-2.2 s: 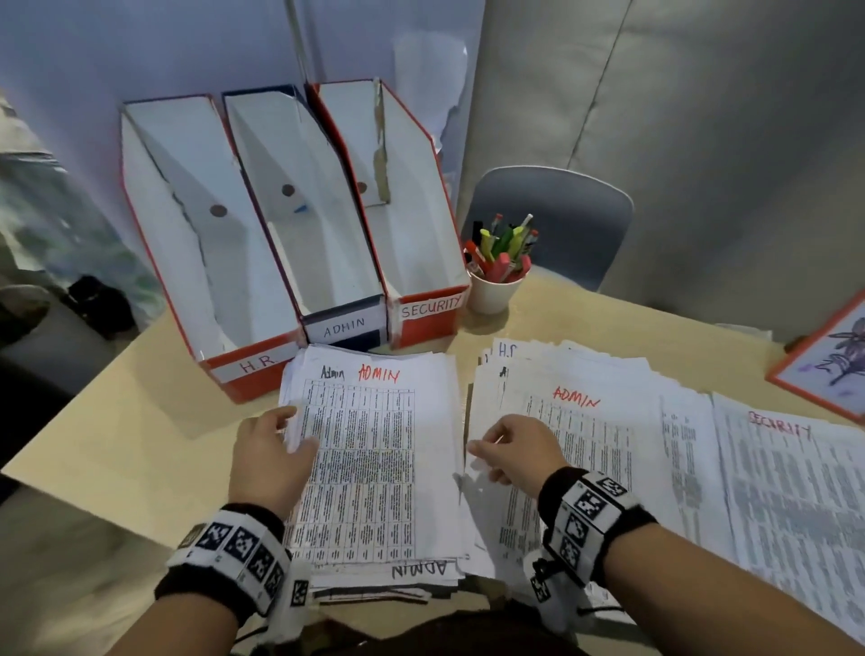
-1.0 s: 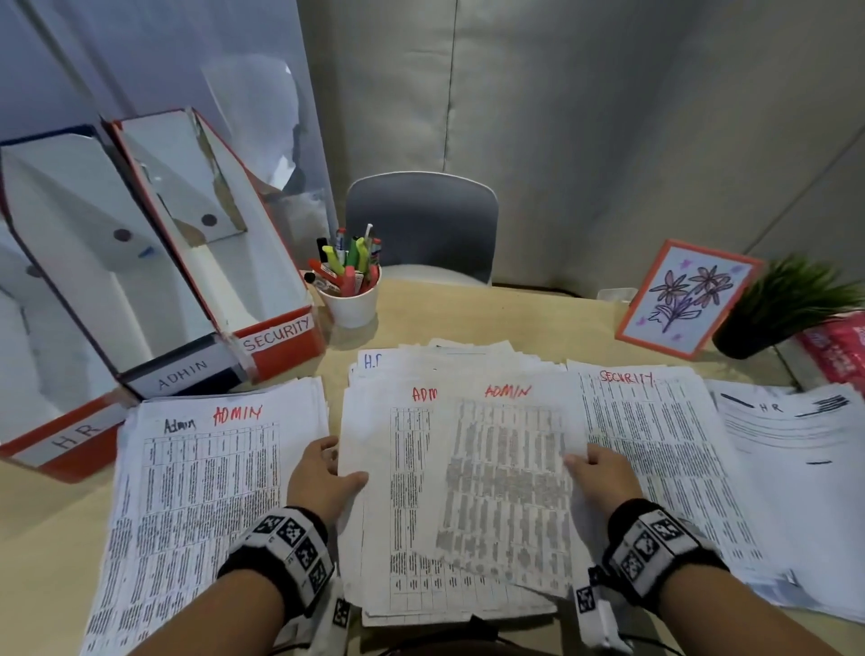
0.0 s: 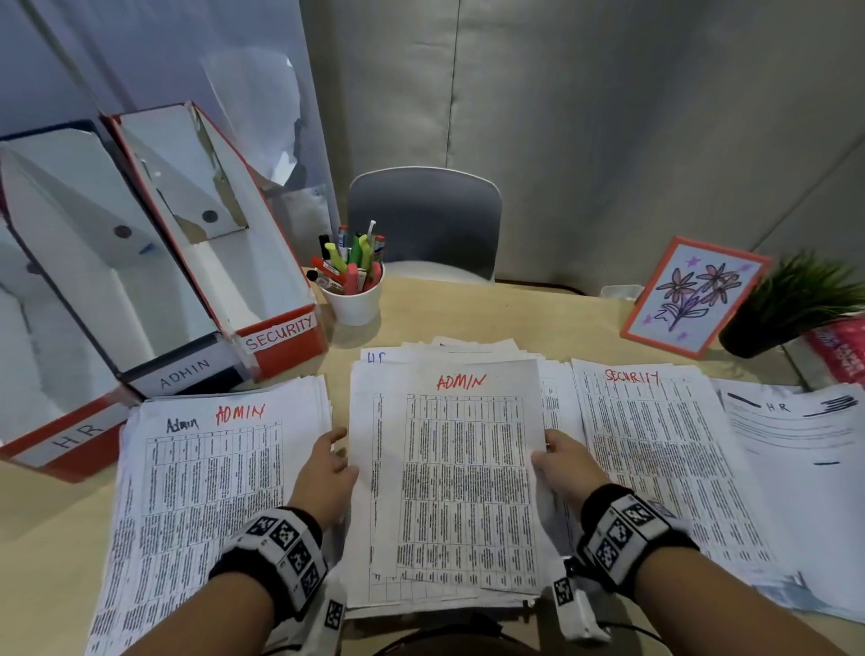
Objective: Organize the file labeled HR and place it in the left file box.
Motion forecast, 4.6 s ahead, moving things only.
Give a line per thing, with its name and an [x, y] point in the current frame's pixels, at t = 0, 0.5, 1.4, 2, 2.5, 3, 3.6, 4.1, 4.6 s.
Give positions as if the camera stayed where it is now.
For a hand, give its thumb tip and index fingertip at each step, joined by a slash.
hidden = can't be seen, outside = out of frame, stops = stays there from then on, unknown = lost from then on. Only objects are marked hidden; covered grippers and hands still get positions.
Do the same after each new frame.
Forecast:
bunch of sheets marked ADMIN in red: [466, 476] [441, 485] [442, 521] [444, 492] [452, 470] [456, 408] [450, 425] [363, 446] [221, 508]
left hand: [351, 467]/[346, 432] [386, 479]/[384, 466] [351, 479]/[367, 484] [389, 481]/[359, 421] [401, 449]/[409, 429] [386, 379]/[389, 351] [385, 414]/[391, 398] [286, 436]/[291, 432] [147, 511]/[146, 521]
right hand: [539, 457]/[521, 445] [517, 471]/[500, 459] [521, 489]/[511, 476] [516, 473]/[519, 454] [514, 455]/[520, 438] [528, 373]/[535, 351] [526, 425]/[517, 425] [451, 447]/[447, 456] [312, 489]/[334, 488]

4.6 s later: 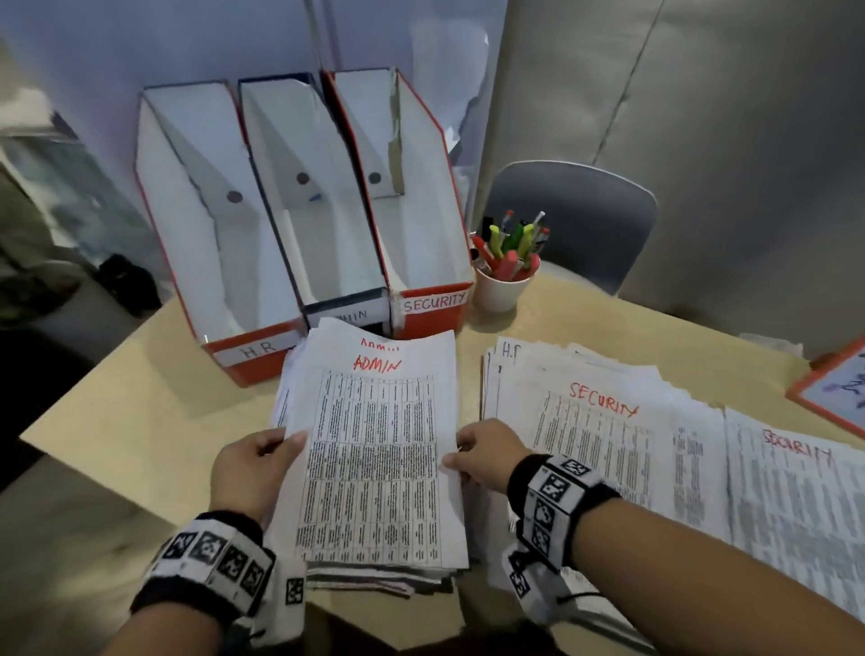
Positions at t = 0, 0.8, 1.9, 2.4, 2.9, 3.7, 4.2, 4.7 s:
bunch of sheets marked SECURITY in red: [588, 473] [588, 473] [641, 511] [596, 508] [582, 535] [584, 544] [589, 551] [584, 521]
left hand: [305, 431]/[299, 439] [423, 423]/[425, 411] [496, 445]/[477, 422] [496, 431]/[488, 405] [496, 461]/[492, 418] [487, 435]/[472, 405] [482, 440]/[494, 435] [491, 443]/[521, 447]
right hand: [442, 458]/[467, 464] [611, 457]/[603, 464] [728, 524]/[722, 535] [676, 508]/[667, 491] [664, 529]/[684, 539] [659, 540]/[651, 527] [665, 543]/[675, 542] [656, 494]/[651, 469]

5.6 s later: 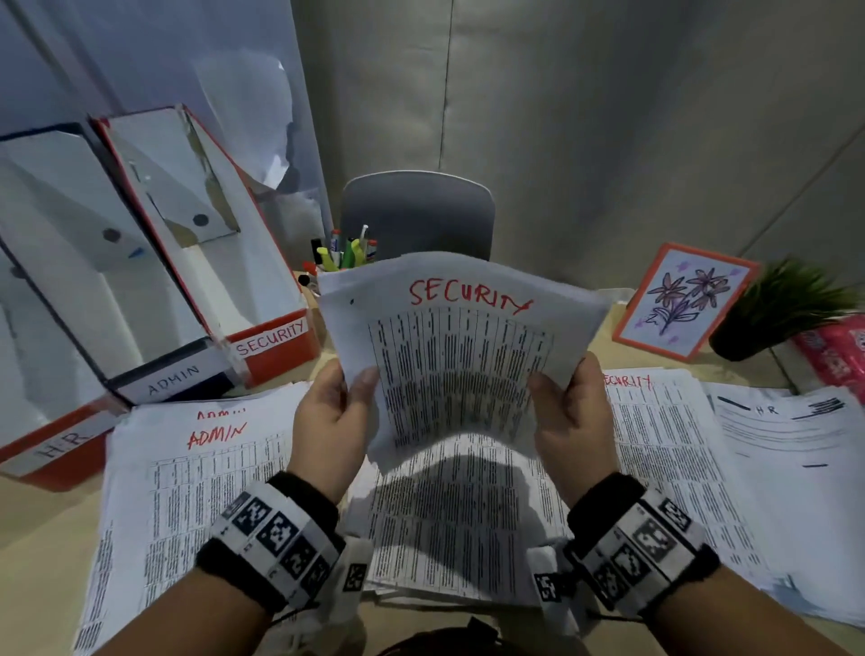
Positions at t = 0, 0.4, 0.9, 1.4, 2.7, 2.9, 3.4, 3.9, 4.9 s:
bunch of sheets marked SECURITY in red: [457, 399] [445, 428] [543, 415] [668, 462] [659, 472] stops
bunch of sheets marked SECURITY in red: hidden hidden [481, 498] [481, 498] [449, 508] [454, 497] [509, 475] [432, 467] [441, 489]
left hand: [374, 366]/[375, 367] [372, 415]/[375, 395] [470, 409]/[477, 410] [597, 444]/[590, 454] [370, 464]/[351, 450] [376, 476]/[354, 459] [337, 467]/[338, 448] [386, 455]/[375, 447] [383, 469]/[380, 470]
right hand: [533, 375]/[540, 357] [521, 427]/[506, 423] [631, 419]/[620, 412] [752, 455]/[730, 449] [511, 491]/[532, 489] [530, 485]/[545, 494] [595, 472]/[594, 467] [516, 485]/[499, 469] [502, 476]/[508, 486]

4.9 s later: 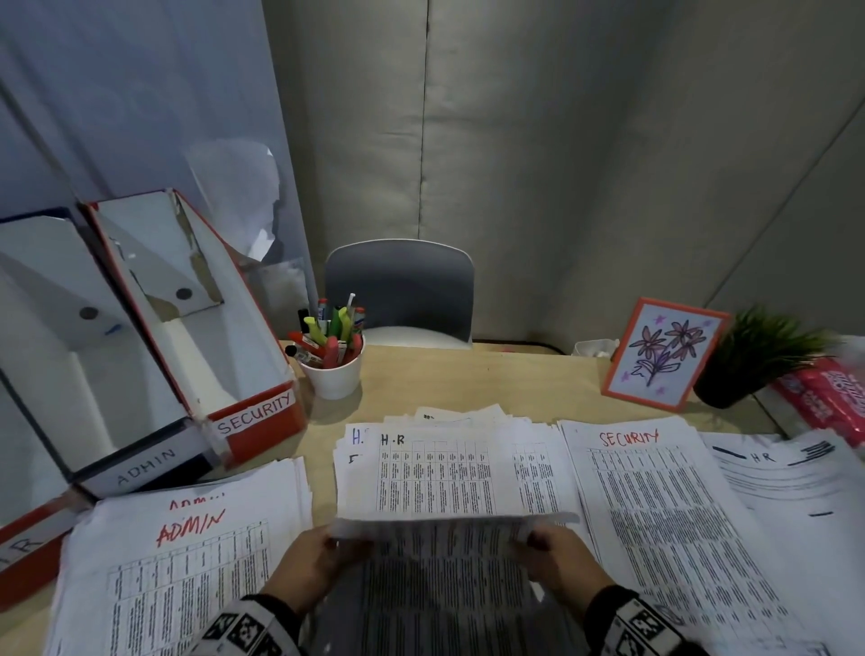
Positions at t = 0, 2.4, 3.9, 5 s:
bunch of sheets marked SECURITY in red: [446, 575] [676, 544] [683, 552] [683, 552]
bunch of sheets marked H.R in black: [439, 487] [439, 487] [507, 536] [445, 614]
left hand: [379, 555]/[376, 556] [318, 542]/[309, 528] [335, 528]/[324, 525] [337, 536]/[365, 552]
right hand: [507, 552]/[516, 563] [756, 534]/[752, 538] [588, 540]/[572, 543] [509, 585]/[508, 574]

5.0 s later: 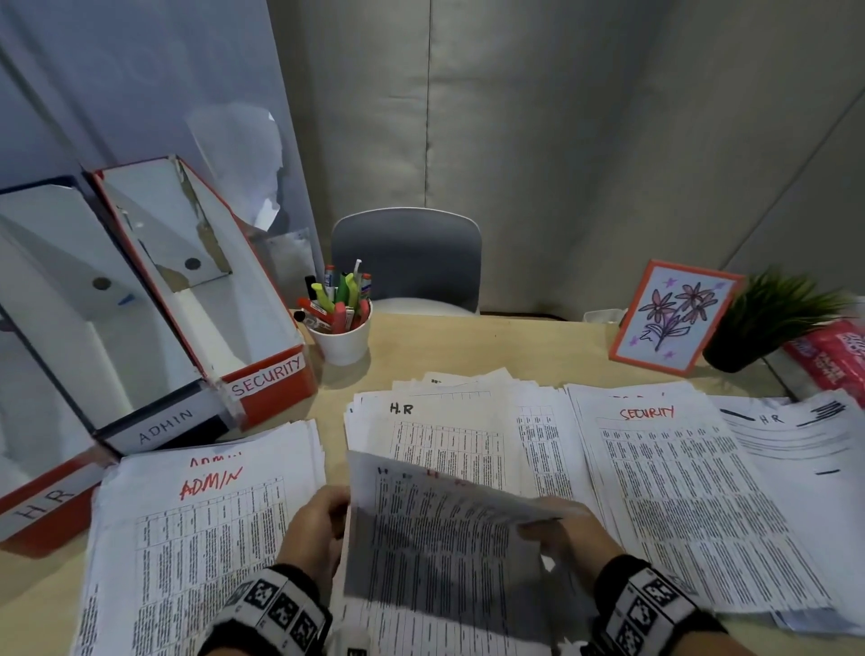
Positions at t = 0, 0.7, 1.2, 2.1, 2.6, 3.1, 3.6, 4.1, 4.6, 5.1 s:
bunch of sheets marked H.R in black: [453, 555] [468, 562] [462, 559] [451, 499] [463, 456] [458, 457] [459, 430] hidden hidden hidden
left hand: [350, 490]/[376, 505] [343, 505]/[352, 491] [376, 527]/[382, 525] [390, 480]/[392, 477] [404, 453]/[394, 417] [394, 459]/[404, 449] [397, 471]/[401, 485] unknown
right hand: [515, 535]/[514, 526] [520, 524]/[524, 528] [523, 512]/[515, 499] [508, 462]/[524, 464] [527, 460]/[528, 434] [524, 483]/[509, 449] [539, 477]/[525, 466] unknown

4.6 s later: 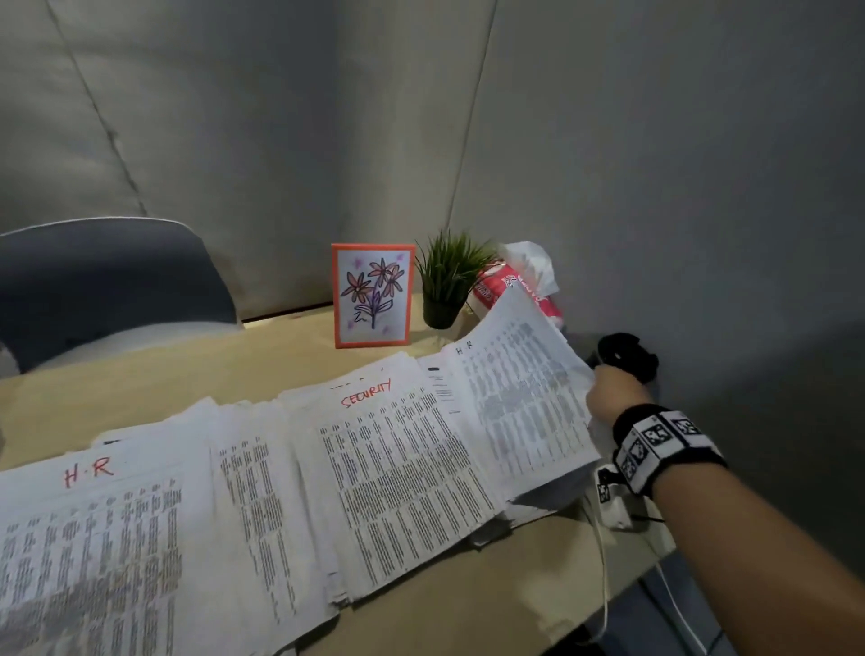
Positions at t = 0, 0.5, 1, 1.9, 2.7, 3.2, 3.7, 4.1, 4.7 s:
bunch of sheets marked H.R in red: [88, 575] [88, 575] [88, 575] [125, 603] [177, 577] [101, 629] [114, 634] outside [110, 652]

